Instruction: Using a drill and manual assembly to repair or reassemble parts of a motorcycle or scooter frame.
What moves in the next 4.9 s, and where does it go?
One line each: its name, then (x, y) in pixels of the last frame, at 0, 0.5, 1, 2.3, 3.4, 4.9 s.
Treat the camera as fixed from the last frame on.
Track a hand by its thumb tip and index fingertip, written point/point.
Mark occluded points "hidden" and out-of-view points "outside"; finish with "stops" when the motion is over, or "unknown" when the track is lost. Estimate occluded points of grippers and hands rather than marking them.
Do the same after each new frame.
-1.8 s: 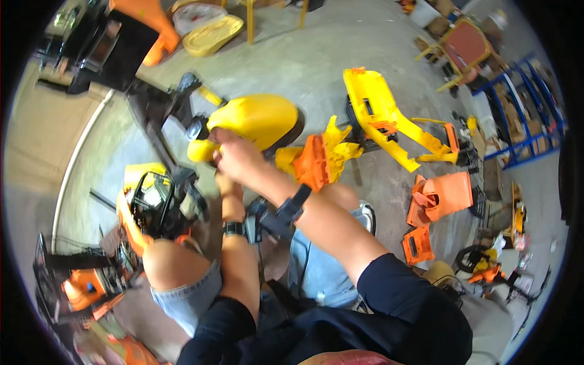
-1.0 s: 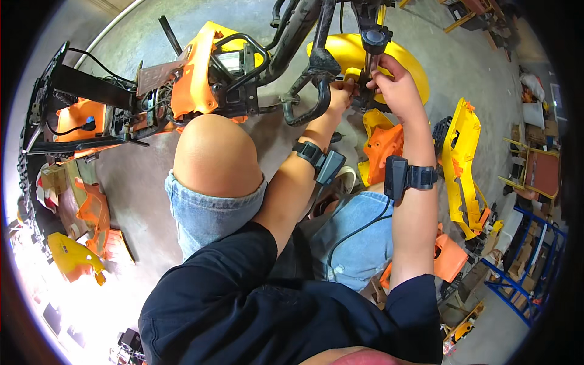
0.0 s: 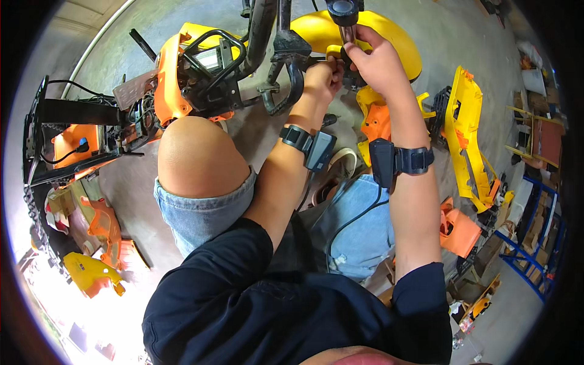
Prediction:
left hand: (334, 58)/(340, 62) (338, 64)/(341, 62) (337, 56)/(342, 66) (342, 62)/(341, 63) (334, 55)/(335, 64) (319, 61)/(327, 60)
right hand: (349, 46)/(351, 33) (352, 46)/(353, 31) (352, 46)/(350, 34) (358, 44)/(353, 34) (365, 43)/(367, 32) (336, 51)/(340, 40)

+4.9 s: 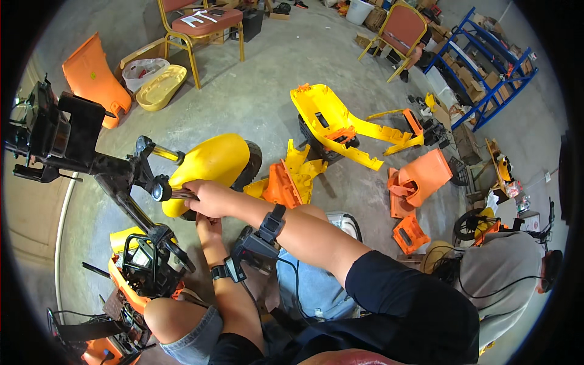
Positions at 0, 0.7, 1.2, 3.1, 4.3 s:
right hand: (189, 204)/(188, 192) (187, 205)/(185, 192) (188, 205)/(188, 194) (193, 188)/(190, 182) (187, 195)/(188, 186)

